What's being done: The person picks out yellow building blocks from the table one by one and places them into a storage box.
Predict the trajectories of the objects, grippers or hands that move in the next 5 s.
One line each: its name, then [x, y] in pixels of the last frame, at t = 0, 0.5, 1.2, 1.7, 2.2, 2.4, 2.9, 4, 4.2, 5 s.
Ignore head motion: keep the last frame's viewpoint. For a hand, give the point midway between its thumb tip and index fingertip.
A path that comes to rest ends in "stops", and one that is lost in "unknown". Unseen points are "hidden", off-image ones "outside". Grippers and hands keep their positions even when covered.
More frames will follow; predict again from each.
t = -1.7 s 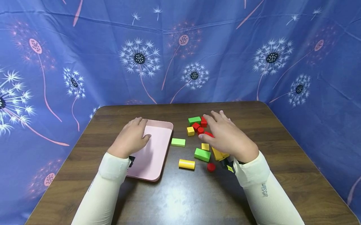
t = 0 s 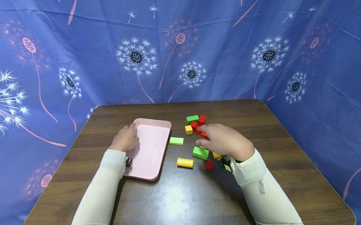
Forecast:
right hand: [200, 138] [200, 137] [196, 143] [192, 151] [192, 153] [190, 156] [189, 161] [187, 167] [187, 168] [192, 164]

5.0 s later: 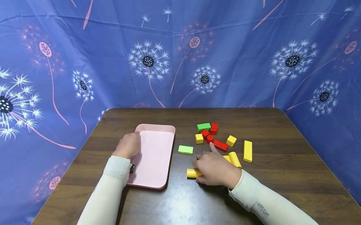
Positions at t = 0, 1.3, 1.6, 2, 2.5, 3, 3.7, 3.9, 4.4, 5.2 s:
yellow cylinder block: [195, 174] [176, 164] [172, 162] [167, 161] [163, 160] [161, 159] [158, 162] [158, 163] stops
left hand: [140, 134] [139, 135] [139, 136] [139, 136] [139, 137] [139, 137] [139, 136] [140, 137] [140, 143] [142, 150]
right hand: [201, 178] [185, 168] [180, 167] [175, 166] [171, 165] [168, 162] [166, 165] stops

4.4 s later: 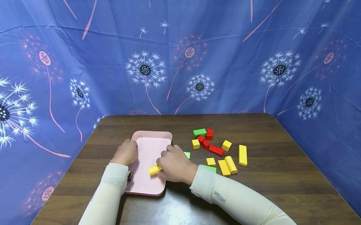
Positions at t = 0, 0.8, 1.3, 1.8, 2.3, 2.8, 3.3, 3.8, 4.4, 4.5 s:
left hand: [137, 149] [140, 155] stops
right hand: [164, 171] [164, 172] [164, 172] [164, 172] [164, 172] [164, 172] [161, 167] [166, 154] [194, 143] [201, 140]

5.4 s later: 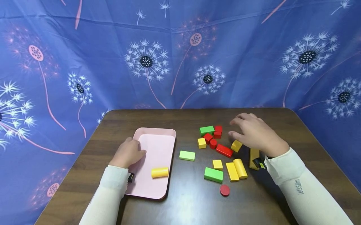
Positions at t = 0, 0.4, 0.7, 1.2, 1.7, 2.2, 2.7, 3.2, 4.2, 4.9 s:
left hand: [143, 153] [144, 154] [143, 156] [142, 158] [142, 158] [141, 158] [142, 158] [139, 159] [139, 154] [138, 155]
right hand: [235, 132] [252, 136] [250, 144] [254, 144] [250, 144] [236, 148] [229, 156] [223, 167] [220, 170] [218, 170]

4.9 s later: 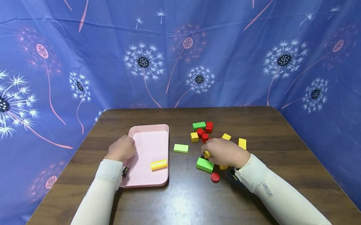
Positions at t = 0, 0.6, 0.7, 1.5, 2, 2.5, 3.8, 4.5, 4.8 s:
yellow cube block: [208, 154] [207, 154] [207, 154] [206, 151] [202, 150] [191, 149] [175, 152] [167, 153] [163, 155]
left hand: [135, 148] [135, 149] [135, 149] [134, 145] [130, 137] stops
right hand: [210, 159] [210, 159] [210, 158] [209, 156] [206, 152] [194, 151] [177, 155] [169, 155] [166, 157]

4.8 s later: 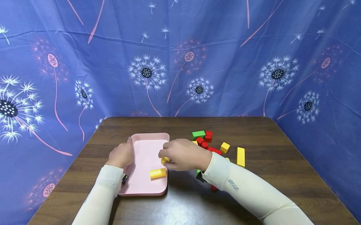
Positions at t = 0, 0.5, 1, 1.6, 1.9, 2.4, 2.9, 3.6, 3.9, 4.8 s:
yellow cube block: [165, 161] [161, 163] [157, 166] [157, 168] [157, 167] stops
right hand: [168, 162] [163, 166] [159, 169] [159, 171] [159, 170] [159, 170] [158, 169] [158, 165] [158, 166] [158, 168]

